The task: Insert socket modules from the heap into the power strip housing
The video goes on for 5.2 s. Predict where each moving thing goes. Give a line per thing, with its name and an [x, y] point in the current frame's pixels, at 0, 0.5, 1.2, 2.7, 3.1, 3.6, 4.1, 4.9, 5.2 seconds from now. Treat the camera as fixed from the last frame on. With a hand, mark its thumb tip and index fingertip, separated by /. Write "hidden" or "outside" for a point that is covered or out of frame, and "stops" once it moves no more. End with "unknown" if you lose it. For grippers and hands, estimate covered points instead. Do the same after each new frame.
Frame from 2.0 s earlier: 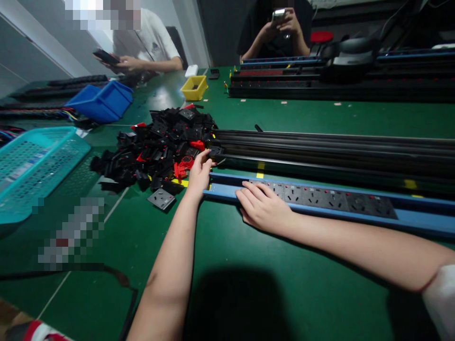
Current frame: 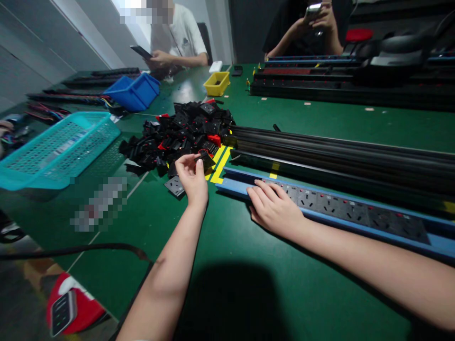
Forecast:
black socket module: [207, 163] [212, 164] [213, 173] [217, 174] stops
left hand: [201, 158]/[193, 156] [206, 155]/[208, 149] [204, 159]/[216, 166] [207, 158]/[221, 162] [209, 159]/[222, 163] [211, 161]/[224, 163] stops

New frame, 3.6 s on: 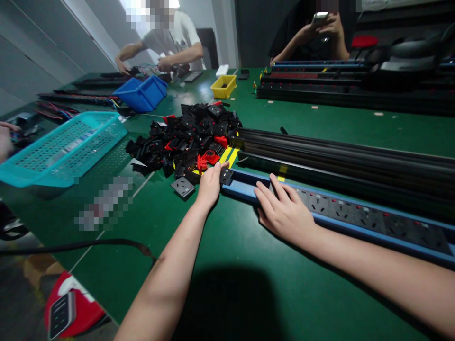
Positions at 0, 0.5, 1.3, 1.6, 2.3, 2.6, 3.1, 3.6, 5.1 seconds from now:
black socket module: [226, 176] [226, 177] [228, 176] [228, 177] [225, 176] [226, 176] [233, 178] [248, 183] [262, 186]
left hand: [220, 162]/[231, 165] [220, 163]/[230, 165] [219, 164]/[230, 165] [220, 164]/[230, 164] [231, 172]/[229, 163] [233, 173]/[232, 164] [237, 175]/[228, 178] [241, 179]/[237, 185] [229, 170]/[230, 164]
right hand: [260, 208]/[255, 189] [261, 208]/[255, 190] [261, 207]/[255, 190] [261, 207]/[255, 190] [266, 201]/[262, 174] [264, 203]/[271, 173] [263, 203]/[271, 173] [263, 203]/[270, 172] [264, 203]/[246, 184]

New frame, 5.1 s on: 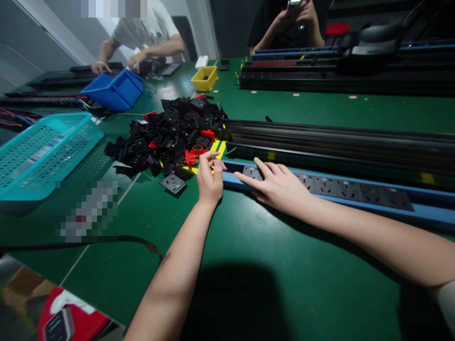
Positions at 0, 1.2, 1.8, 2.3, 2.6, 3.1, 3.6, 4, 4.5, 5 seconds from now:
black socket module: hidden hidden hidden hidden [202, 174] [205, 173] [206, 167] [205, 167] [208, 167] [212, 166]
left hand: [218, 160]/[219, 155] [189, 158]/[196, 158] [187, 159]/[192, 161] unknown
right hand: [255, 189]/[237, 172] [256, 189]/[257, 179] stops

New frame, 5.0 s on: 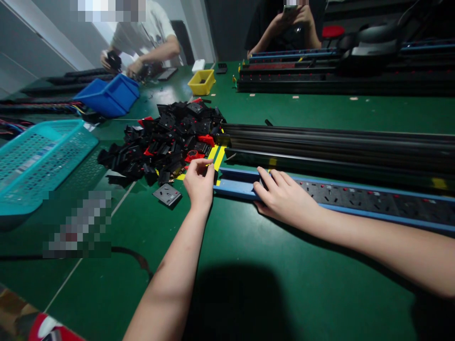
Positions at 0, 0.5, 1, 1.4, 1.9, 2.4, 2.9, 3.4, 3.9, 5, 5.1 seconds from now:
left hand: [213, 165]/[211, 162] [211, 163]/[203, 160] [207, 162]/[207, 160] [210, 169]/[214, 161] [210, 167]/[214, 161] [207, 166]/[209, 160] [197, 162]/[208, 163] [201, 165]/[212, 165] [197, 163]/[211, 165] [201, 163]/[214, 164] [201, 164]/[214, 165]

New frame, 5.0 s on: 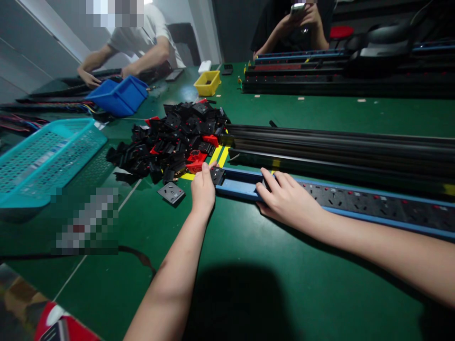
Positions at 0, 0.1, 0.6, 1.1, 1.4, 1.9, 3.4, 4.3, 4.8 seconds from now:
black socket module: [218, 175] [219, 175] [221, 177] [219, 177] [219, 176] [218, 177] [226, 178] [248, 182] [250, 183]
left hand: [205, 163]/[218, 164] [205, 163]/[218, 165] [213, 165]/[220, 166] [222, 170]/[220, 165] [222, 170]/[220, 165] [223, 171]/[220, 165] [228, 173]/[224, 170] [238, 178]/[236, 185] [234, 175]/[239, 181]
right hand: [262, 199]/[261, 186] [262, 199]/[261, 186] [261, 199]/[257, 176] [262, 198]/[257, 170] [262, 198]/[257, 172] [262, 198]/[257, 171] [262, 198]/[258, 171] [262, 199]/[258, 170] [262, 200]/[249, 178]

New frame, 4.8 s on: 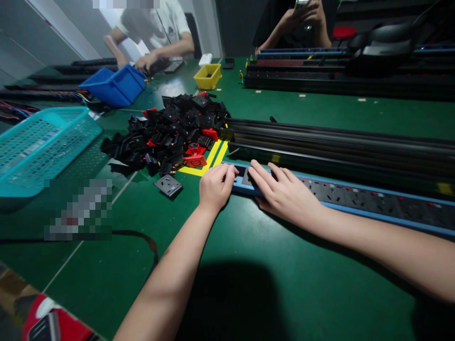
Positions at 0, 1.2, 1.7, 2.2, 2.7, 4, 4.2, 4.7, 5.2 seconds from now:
black socket module: [249, 177] [254, 175] [266, 177] hidden hidden hidden hidden hidden hidden
red socket module: [195, 161] [195, 161] [195, 161] [195, 161] [197, 159] [214, 163] stops
left hand: [233, 168]/[238, 175] [223, 159]/[230, 169] [217, 155]/[227, 166] [212, 154]/[223, 165] [198, 155]/[200, 151] [202, 155]/[199, 151] [201, 156]/[197, 150] [207, 167]/[194, 152] [210, 164]/[202, 158]
right hand: [260, 195]/[248, 172] [263, 193]/[237, 184] stops

